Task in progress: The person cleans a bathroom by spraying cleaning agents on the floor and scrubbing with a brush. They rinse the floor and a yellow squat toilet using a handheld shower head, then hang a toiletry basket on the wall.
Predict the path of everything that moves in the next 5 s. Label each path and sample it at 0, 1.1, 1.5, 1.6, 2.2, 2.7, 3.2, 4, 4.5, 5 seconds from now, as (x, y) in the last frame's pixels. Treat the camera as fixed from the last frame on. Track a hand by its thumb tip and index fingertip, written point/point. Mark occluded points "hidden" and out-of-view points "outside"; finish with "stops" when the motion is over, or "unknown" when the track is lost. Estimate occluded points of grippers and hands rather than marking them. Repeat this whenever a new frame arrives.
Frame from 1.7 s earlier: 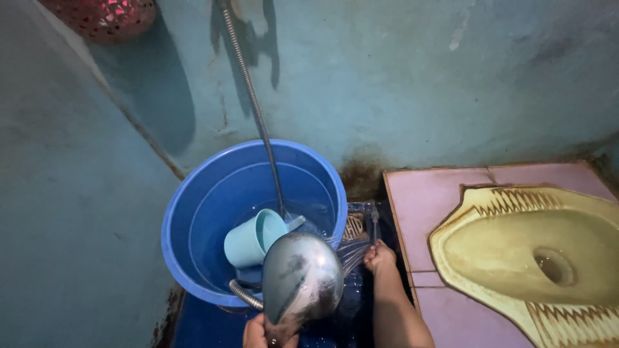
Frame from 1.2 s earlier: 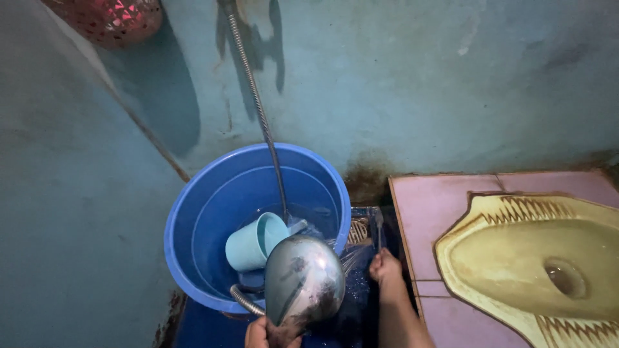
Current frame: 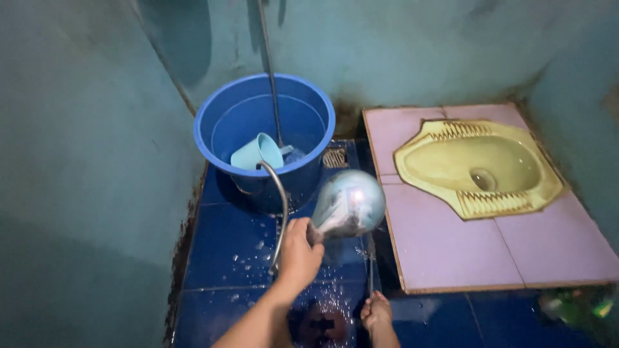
chrome handheld shower head: (342, 208) (347, 218) (341, 218) (338, 216) (307, 216) (264, 224) (232, 210) (249, 245) (272, 257) (298, 242)
thin long-handled scrub brush: (371, 270) (372, 255) (375, 253) (372, 247) (365, 280) (322, 278) (281, 294) (304, 323) (344, 297) (331, 324)
left hand: (315, 244)/(314, 236) (312, 248)/(312, 223) (304, 246)/(306, 222) (303, 244)/(304, 219) (274, 239)/(279, 218) (224, 246)/(232, 222) (199, 244)/(203, 234) (210, 247)/(222, 240) (225, 260)/(241, 251) (255, 257)/(261, 249)
right hand: (373, 293)/(376, 289) (372, 279)/(371, 284) (377, 259)/(379, 257) (375, 254)/(378, 250) (381, 317)/(372, 298) (339, 310)/(327, 298) (317, 301)/(317, 307) (338, 337)/(324, 326) (365, 341)/(349, 315) outside/(351, 342)

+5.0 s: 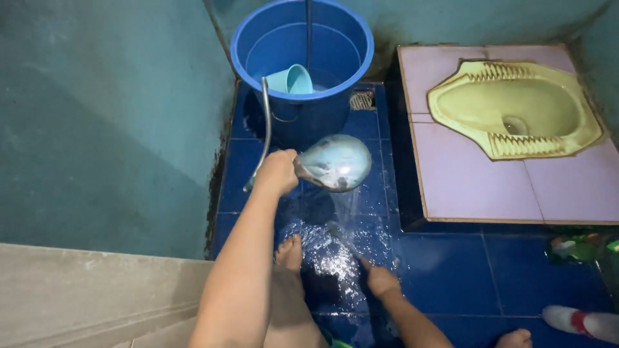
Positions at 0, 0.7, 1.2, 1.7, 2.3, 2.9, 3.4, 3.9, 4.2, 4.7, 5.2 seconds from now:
chrome handheld shower head: (329, 163) (279, 165) (268, 161) (269, 162) (309, 138) (363, 149) (381, 161) (371, 163) (388, 174) (395, 167) (389, 169)
thin long-handled scrub brush: (350, 247) (354, 223) (330, 212) (334, 213) (338, 213) (399, 234) (395, 220) (396, 223) (410, 255) (415, 239) (411, 252)
left hand: (289, 174)/(294, 168) (241, 166)/(249, 155) (232, 163)/(238, 152) (234, 163)/(241, 157) (272, 164)/(274, 157) (318, 171)/(324, 161) (334, 175)/(339, 167) (327, 177)/(331, 171) (339, 181)/(345, 176) stops
right hand: (376, 273)/(367, 263) (382, 235)/(382, 242) (362, 214)/(362, 221) (268, 221)/(274, 226) (352, 232)/(339, 219) (402, 259)/(399, 244) (396, 240)/(391, 237) (402, 240)/(396, 237) (420, 280)/(414, 269) (422, 269)/(420, 262) (420, 278)/(416, 270)

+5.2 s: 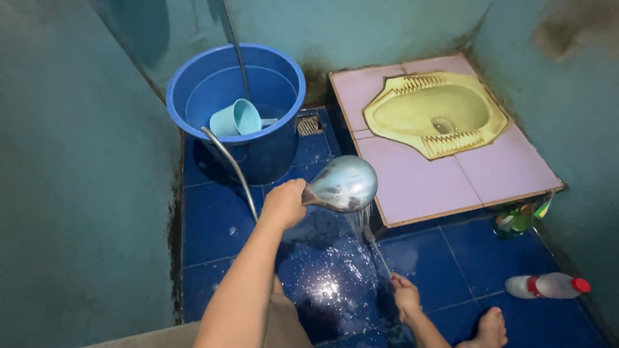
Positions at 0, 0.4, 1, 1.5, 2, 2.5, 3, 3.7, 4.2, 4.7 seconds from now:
chrome handheld shower head: (339, 186) (343, 188) (334, 183) (315, 163) (323, 139) (310, 125) (321, 107) (342, 118) (364, 119) (367, 97)
thin long-handled scrub brush: (381, 257) (389, 253) (378, 251) (365, 208) (370, 186) (374, 158) (378, 130) (379, 154) (396, 154) (402, 152)
left hand: (297, 206)/(302, 198) (302, 206)/(307, 197) (293, 205)/(298, 197) (280, 198)/(281, 186) (296, 177)/(295, 167) (289, 164)/(286, 152) (308, 150)/(300, 137) (318, 151)/(315, 137) (339, 147)/(337, 137) (344, 136)/(344, 125)
right hand: (394, 280)/(389, 273) (399, 273)/(395, 266) (390, 266)/(386, 262) (372, 221)/(373, 215) (386, 191)/(387, 196) (373, 151)/(375, 156) (395, 149)/(388, 145) (392, 167)/(384, 160) (408, 176)/(401, 162) (342, 125)/(339, 121)

